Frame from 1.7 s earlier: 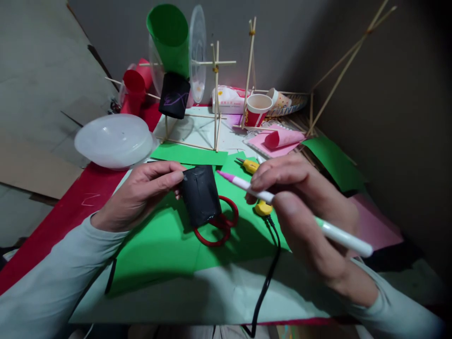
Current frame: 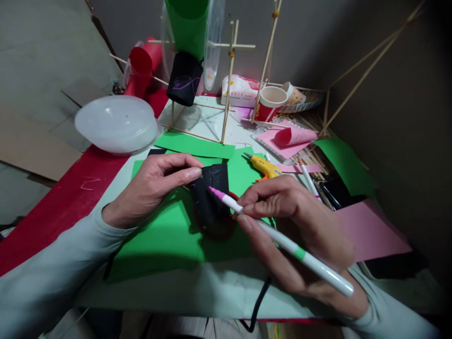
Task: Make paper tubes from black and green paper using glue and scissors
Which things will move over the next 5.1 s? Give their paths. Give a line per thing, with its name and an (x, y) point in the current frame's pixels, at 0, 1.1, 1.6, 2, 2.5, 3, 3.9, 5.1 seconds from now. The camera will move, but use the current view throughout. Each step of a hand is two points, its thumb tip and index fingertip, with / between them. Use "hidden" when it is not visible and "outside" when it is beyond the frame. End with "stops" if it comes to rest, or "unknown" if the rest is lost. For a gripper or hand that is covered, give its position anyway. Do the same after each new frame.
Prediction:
black paper tube with pink writing: (210, 193) (208, 193) (206, 190) (210, 197) (206, 191) (205, 185) (198, 183) (210, 198)
white marker with pink tip: (280, 240) (270, 247) (287, 252) (279, 244) (273, 262) (321, 227) (290, 222) (303, 248)
left hand: (204, 171)/(204, 177) (202, 169)/(199, 176) (200, 169)/(198, 173) (205, 173)/(201, 179) (202, 169)/(198, 174) (198, 165)/(192, 165) (182, 163)/(182, 171) (204, 176)/(197, 187)
right hand: (242, 219)/(252, 229) (238, 225)/(244, 235) (247, 227)/(252, 244) (242, 223)/(248, 243) (242, 233)/(240, 253) (268, 199)/(282, 213) (256, 198)/(250, 197) (242, 221)/(258, 233)

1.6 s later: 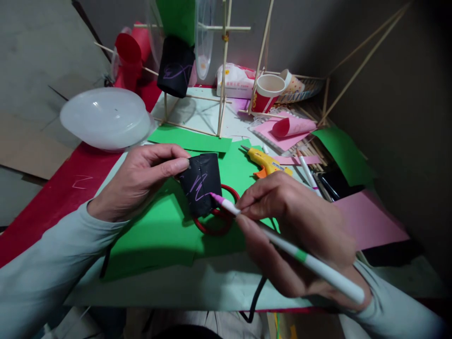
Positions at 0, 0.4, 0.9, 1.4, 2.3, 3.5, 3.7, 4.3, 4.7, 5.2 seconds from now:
black paper tube with pink writing: (201, 185) (205, 192) (201, 185) (199, 179) (191, 177) (206, 193) stops
white marker with pink tip: (284, 246) (276, 238) (270, 256) (320, 219) (288, 215) (301, 241) (296, 242) (290, 244) (294, 250) (302, 242)
left hand: (193, 162)/(192, 167) (199, 167)/(195, 174) (196, 162)/(192, 168) (191, 158)/(185, 158) (171, 155)/(174, 165) (198, 170)/(192, 182) (199, 171)/(191, 184) (200, 172)/(192, 184) (197, 168)/(191, 177) (202, 171)/(193, 179)
right hand: (243, 221)/(248, 238) (238, 218)/(243, 238) (237, 228)/(236, 248) (265, 192)/(279, 206) (252, 191)/(246, 190) (237, 216)/(253, 227) (236, 217)/(252, 233) (231, 222)/(246, 235) (233, 224)/(245, 242) (240, 215)/(256, 231)

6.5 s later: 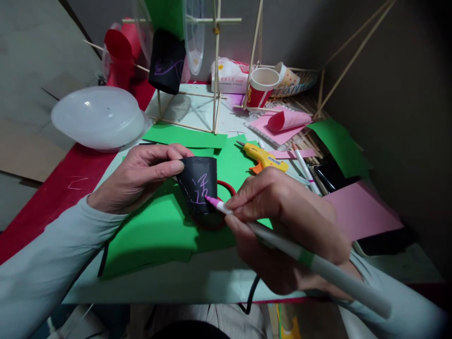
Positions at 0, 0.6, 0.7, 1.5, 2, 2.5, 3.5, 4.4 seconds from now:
black paper tube with pink writing: (198, 185) (199, 183) (200, 178) (172, 148) (176, 148) (189, 162) (192, 151) (177, 146)
white marker with pink tip: (291, 249) (345, 199) (336, 185) (291, 188) (275, 187) (247, 187) (247, 182) (265, 179)
left hand: (190, 164)/(181, 171) (184, 161)/(183, 166) (182, 160)/(181, 163) (177, 162)/(172, 154) (163, 153)/(158, 154) (168, 166)/(168, 148) (208, 169)/(194, 128) (171, 149)/(173, 121)
right hand: (236, 216)/(237, 238) (265, 179)/(287, 189) (273, 165)/(280, 166) (259, 164)/(251, 176) (249, 168)/(241, 171) (208, 199)/(220, 155) (218, 182)/(227, 145) (244, 170)/(224, 158)

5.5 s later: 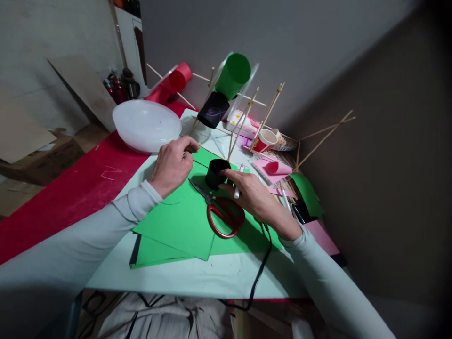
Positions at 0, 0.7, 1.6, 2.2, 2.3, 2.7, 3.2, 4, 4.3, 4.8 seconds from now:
black paper tube with pink writing: (218, 173) (222, 173) (222, 142) (227, 142) (226, 142) (226, 142) (226, 141) (289, 157) stops
white marker with pink tip: (238, 186) (269, 194) (252, 198) (247, 202) (247, 202) (248, 205) (248, 205) (303, 200) (310, 197) (322, 194)
left hand: (187, 154)/(201, 151) (214, 162)/(217, 159) (231, 132)/(229, 123) (227, 136)/(225, 131) (226, 133)/(223, 131) (213, 143)/(215, 137) (228, 134)/(223, 136) (292, 150)/(268, 143) (283, 151)/(269, 146) (271, 162)/(263, 165)
right hand: (223, 186)/(219, 181) (256, 192)/(248, 190) (247, 205)/(242, 210) (239, 209)/(239, 214) (239, 210)/(239, 215) (231, 210)/(234, 213) (234, 208)/(235, 214) (285, 182)/(279, 175) (291, 181)/(293, 172) (300, 180)/(312, 167)

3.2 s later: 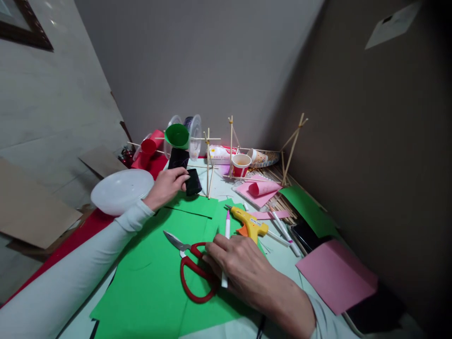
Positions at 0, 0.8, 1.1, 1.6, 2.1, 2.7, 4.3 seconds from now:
black paper tube with pink writing: (192, 183) (208, 197) (212, 195) (215, 195) (218, 199) (214, 213) (187, 257)
white marker with pink tip: (226, 247) (260, 236) (267, 230) (279, 225) (273, 224) (273, 228) (240, 249)
left hand: (192, 176)/(190, 178) (204, 192)/(192, 187) (200, 194)/(195, 189) (202, 204)/(204, 206) unknown
right hand: (210, 256)/(213, 262) (229, 218)/(226, 211) (236, 215)/(236, 204) (241, 213)/(249, 195) (237, 216)/(239, 190) (232, 231)/(237, 197) (205, 265)/(204, 223)

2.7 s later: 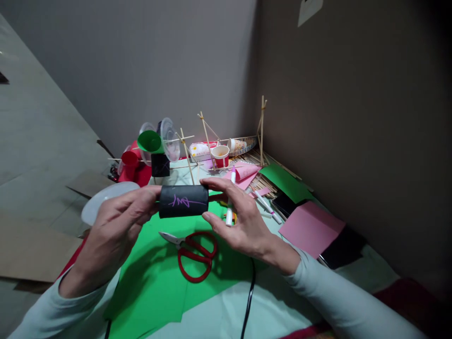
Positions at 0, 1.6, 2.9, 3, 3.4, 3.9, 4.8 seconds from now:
black paper tube with pink writing: (184, 201) (173, 244) (146, 245) (144, 245) (138, 241) (132, 247) hidden
white marker with pink tip: (231, 201) (203, 223) (240, 185) (241, 184) (234, 190) (222, 201) (222, 201)
left hand: (163, 192)/(169, 194) (144, 245)/(153, 209) unknown
right hand: (206, 213)/(202, 183) (184, 244)/(182, 213) (244, 204)/(240, 210) (245, 202)/(241, 206) (246, 203)/(246, 209) (197, 257)/(190, 254) (187, 256)/(183, 239)

